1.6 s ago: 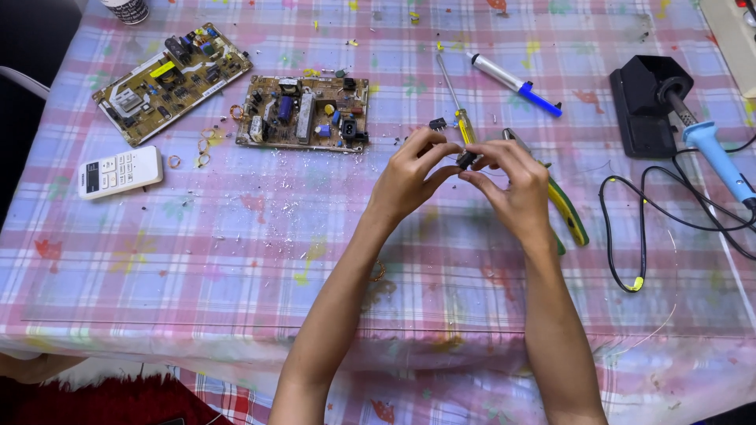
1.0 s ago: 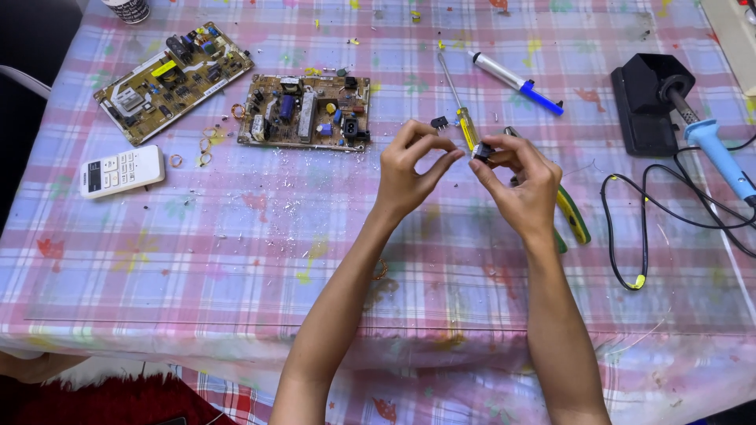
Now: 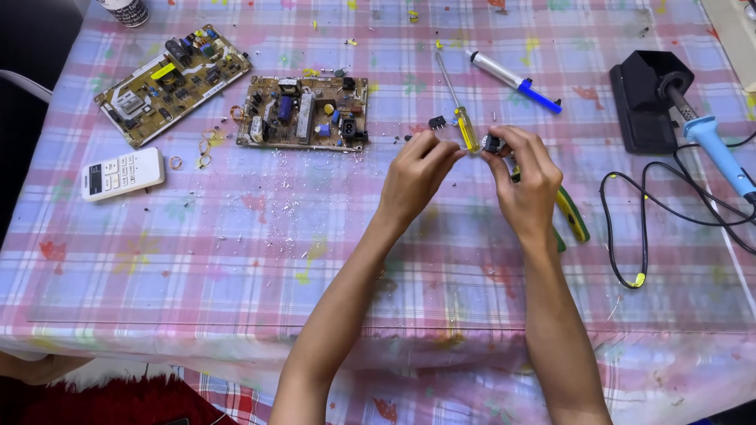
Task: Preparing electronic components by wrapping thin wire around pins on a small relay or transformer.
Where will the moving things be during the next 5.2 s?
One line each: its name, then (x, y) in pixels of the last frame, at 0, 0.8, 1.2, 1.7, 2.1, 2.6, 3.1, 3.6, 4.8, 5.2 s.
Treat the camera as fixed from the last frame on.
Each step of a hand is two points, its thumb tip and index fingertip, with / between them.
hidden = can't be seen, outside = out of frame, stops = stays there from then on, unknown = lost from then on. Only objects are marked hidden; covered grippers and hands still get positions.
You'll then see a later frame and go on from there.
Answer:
small black transformer: (493, 144) (556, 126) (498, 145) (546, 124) (499, 138) (470, 151) (448, 136) (461, 154) stops
thin copper wire: (470, 152) (351, 30) (413, 73) (484, 121) (455, 251) (485, 293) (478, 291) (492, 288) (476, 296) (465, 281)
left hand: (461, 151)/(457, 150) (244, 124)/(224, 112) (491, 158)/(490, 124) (384, 111)/(355, 81) (469, 158)/(470, 120) (466, 161)/(469, 150) (451, 142)/(450, 130) (468, 157)/(470, 138) (464, 152)/(460, 136) (466, 157)/(463, 153)
right hand: (481, 147)/(491, 126) (546, 128)/(568, 115) (485, 149)/(496, 129) (543, 131)/(559, 108) (507, 147)/(513, 122) (488, 150)/(486, 133) (475, 155)/(471, 147) (481, 152)/(476, 149) (478, 157)/(476, 151) (472, 163)/(481, 129)

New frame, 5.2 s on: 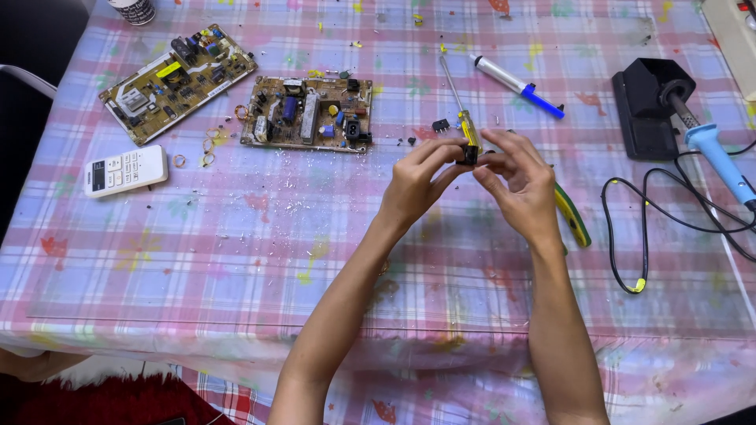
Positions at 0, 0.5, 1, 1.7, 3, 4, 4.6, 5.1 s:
small black transformer: (470, 155) (486, 152) (487, 147) (502, 140) (500, 140) (507, 141) (619, 131) (703, 146)
thin copper wire: (467, 283) (458, 165) (454, 154) (418, 64) (481, 155) (482, 158) (481, 133) (558, 133)
left hand: (470, 160)/(467, 155) (476, 169)/(464, 167) (473, 169)/(448, 177) (479, 168)/(464, 158) (466, 154)/(473, 152) (467, 162)/(470, 156) (256, 139)/(276, 134) (343, 110)/(330, 148)
right hand: (476, 166)/(485, 132) (484, 159)/(486, 141) (484, 152)/(486, 137) (499, 146)/(505, 130) (497, 146)/(510, 133) (505, 146)/(518, 131) (607, 136)/(639, 129) (681, 150)/(727, 152)

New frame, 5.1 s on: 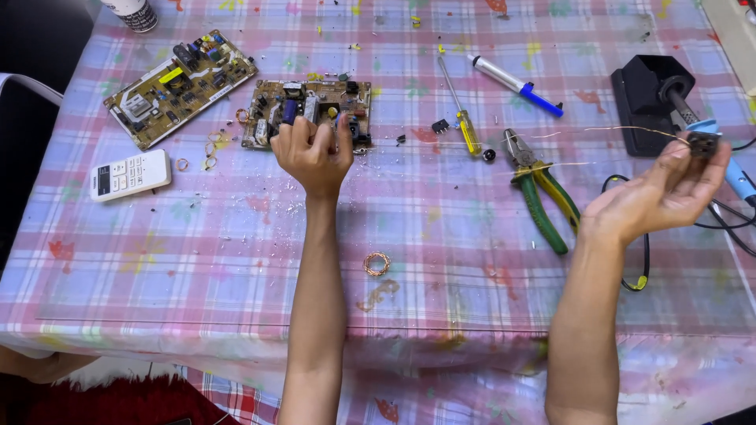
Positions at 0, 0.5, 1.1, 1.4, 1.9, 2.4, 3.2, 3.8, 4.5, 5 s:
small black transformer: (702, 144) (599, 149) (476, 155) (586, 123) (499, 150) (463, 153) (460, 157) (470, 168) (478, 153) (491, 143)
thin copper wire: (555, 133) (551, 148) (472, 189) (489, 126) (473, 234) (485, 350) (475, 281) (466, 263) (454, 246) (450, 230)
left hand: (342, 114)/(330, 151) (332, 111)/(322, 136) (483, 180)/(477, 170) (383, 123)/(396, 130) (465, 156)/(470, 131) (469, 163)/(459, 142) (471, 166)/(467, 142) (472, 171)/(473, 153) (447, 149)/(456, 159) (445, 148)/(456, 150)

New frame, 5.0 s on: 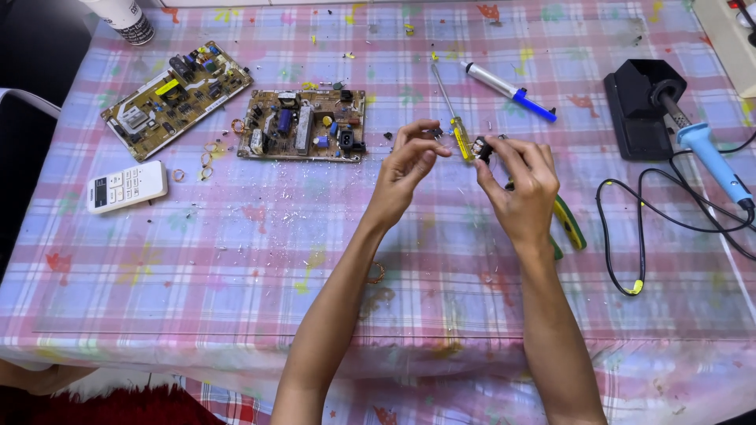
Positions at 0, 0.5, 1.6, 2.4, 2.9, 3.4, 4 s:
small black transformer: (482, 149) (517, 141) (554, 132) (599, 128) (593, 130) (483, 154) (633, 137)
thin copper wire: (443, 236) (469, 161) (497, 186) (493, 135) (502, 165) (478, 179) (522, 153)
left hand: (436, 155)/(447, 156) (450, 164)/(436, 165) (435, 155)/(431, 142) (352, 121)/(352, 124) (371, 125)/(374, 117) (470, 178)/(463, 166) (384, 129)/(384, 131)
right hand: (479, 157)/(488, 137) (521, 149)/(533, 128) (545, 137)/(561, 123) (587, 134)/(614, 124) (586, 139)/(611, 129) (483, 157)/(490, 147) (622, 144)/(648, 141)

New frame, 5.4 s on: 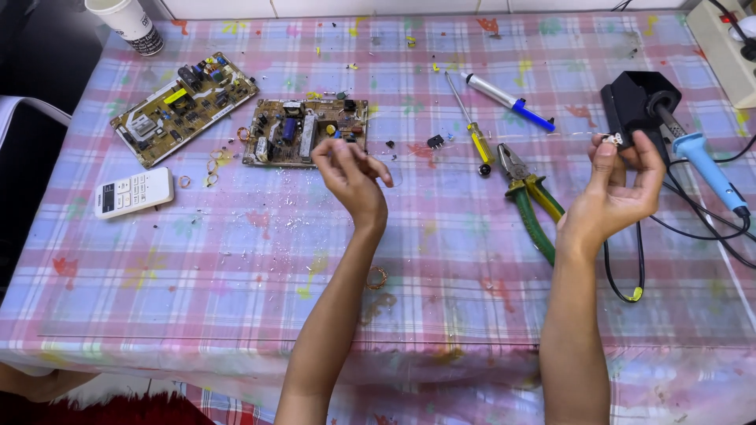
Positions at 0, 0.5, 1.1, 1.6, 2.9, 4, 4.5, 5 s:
small black transformer: (617, 139) (663, 146) (487, 162) (458, 161) (453, 166) (453, 164) (452, 169) (453, 176)
thin copper wire: (508, 137) (560, 116) (472, 214) (474, 301) (475, 255) (463, 239) (466, 255) (460, 252)
left hand: (341, 143)/(347, 147) (403, 136)/(405, 122) (460, 169)/(459, 149) (458, 172)/(452, 158) (459, 176)/(455, 156) (454, 171)/(450, 156) (453, 171)/(453, 161) (456, 181)/(439, 184)
right hand: (610, 141)/(636, 133) (645, 150)/(674, 147) (492, 169)/(494, 147) (464, 192)/(478, 160) (476, 176)/(474, 164) (470, 178)/(476, 160) (468, 182)/(468, 173) (479, 172)/(470, 178)

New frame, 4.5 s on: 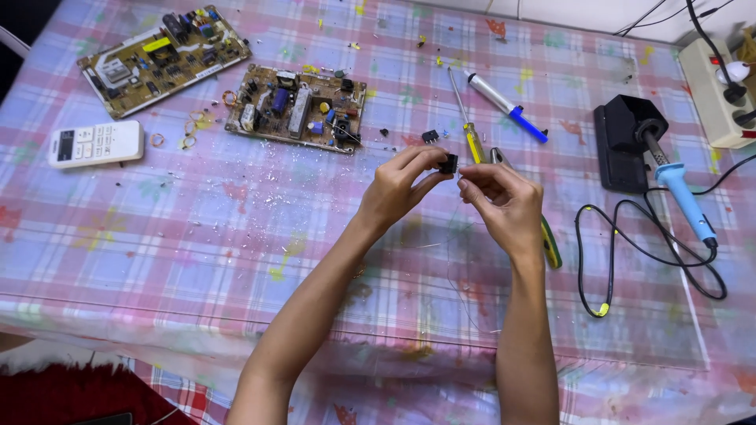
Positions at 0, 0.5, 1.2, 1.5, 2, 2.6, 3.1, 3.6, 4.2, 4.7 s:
small black transformer: (448, 164) (446, 172) (445, 175) (467, 167) (464, 172) (503, 128) (615, 149) (606, 143) (510, 139) (474, 144)
thin copper wire: (450, 254) (444, 250) (457, 254) (451, 239) (438, 259) (462, 146) (472, 153) (570, 64) (532, 135) (495, 147)
left hand: (448, 167)/(449, 156) (449, 178)/(432, 178) (449, 181)/(429, 181) (456, 178)/(457, 158) (440, 153)/(446, 153) (449, 163)/(448, 155) (334, 109)/(333, 112) (423, 148)/(414, 145) (415, 138)/(418, 121) (460, 165)/(442, 123)
right hand: (462, 180)/(463, 170) (474, 171)/(464, 176) (445, 190)/(449, 156) (457, 175)/(464, 153) (454, 178)/(463, 161) (483, 124)/(505, 111) (613, 122)/(623, 140) (596, 125)/(613, 142) (522, 137)/(523, 140) (485, 146)/(485, 143)

